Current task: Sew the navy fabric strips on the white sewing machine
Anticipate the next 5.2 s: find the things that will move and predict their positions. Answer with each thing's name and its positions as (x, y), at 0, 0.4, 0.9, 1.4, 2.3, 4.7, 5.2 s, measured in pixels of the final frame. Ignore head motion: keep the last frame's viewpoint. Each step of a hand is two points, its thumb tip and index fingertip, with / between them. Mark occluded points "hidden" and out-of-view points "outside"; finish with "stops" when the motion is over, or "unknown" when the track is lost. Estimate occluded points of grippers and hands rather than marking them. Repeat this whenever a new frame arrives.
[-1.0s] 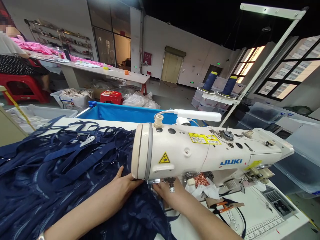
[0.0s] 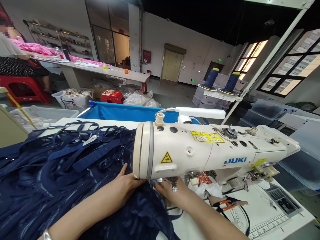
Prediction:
navy fabric piece with straps: (146, 208) (148, 208) (148, 208) (147, 208) (147, 206) (140, 206) (140, 211)
left hand: (131, 184)/(155, 176) (132, 186)/(152, 180) (132, 186)/(151, 182) (131, 185)/(153, 179) (134, 186)/(150, 183) (126, 185)/(142, 186) (135, 201)/(148, 180)

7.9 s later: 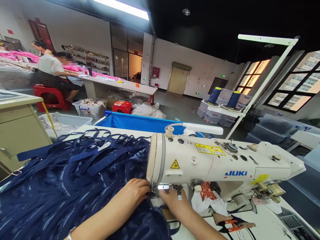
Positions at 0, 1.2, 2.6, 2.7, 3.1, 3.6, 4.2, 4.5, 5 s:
left hand: (146, 194)/(151, 195) (142, 195)/(157, 190) (141, 196)/(158, 192) (144, 196)/(158, 194) (145, 197)/(157, 199) (148, 196)/(152, 203) (153, 194)/(148, 200) (153, 198)/(149, 199) (151, 195)/(149, 200)
right hand: (161, 189)/(159, 190) (167, 186)/(156, 185) (158, 193)/(156, 191) (157, 193)/(156, 192) (156, 199)/(153, 193) (158, 200)/(156, 199) (153, 196)/(148, 202) (152, 195)/(149, 199) (154, 196)/(152, 202)

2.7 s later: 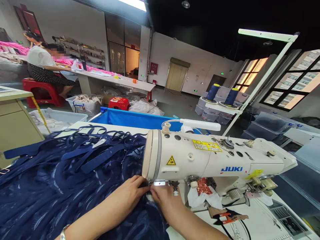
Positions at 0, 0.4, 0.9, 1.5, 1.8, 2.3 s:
left hand: (140, 193)/(155, 190) (141, 193)/(154, 196) (144, 193)/(148, 200) (149, 191)/(144, 197) (149, 194)/(145, 196) (147, 191)/(146, 196)
right hand: (154, 190)/(152, 189) (153, 195)/(149, 189) (154, 197)/(152, 196) (149, 193)/(144, 198) (149, 192)/(145, 195) (150, 192)/(148, 198)

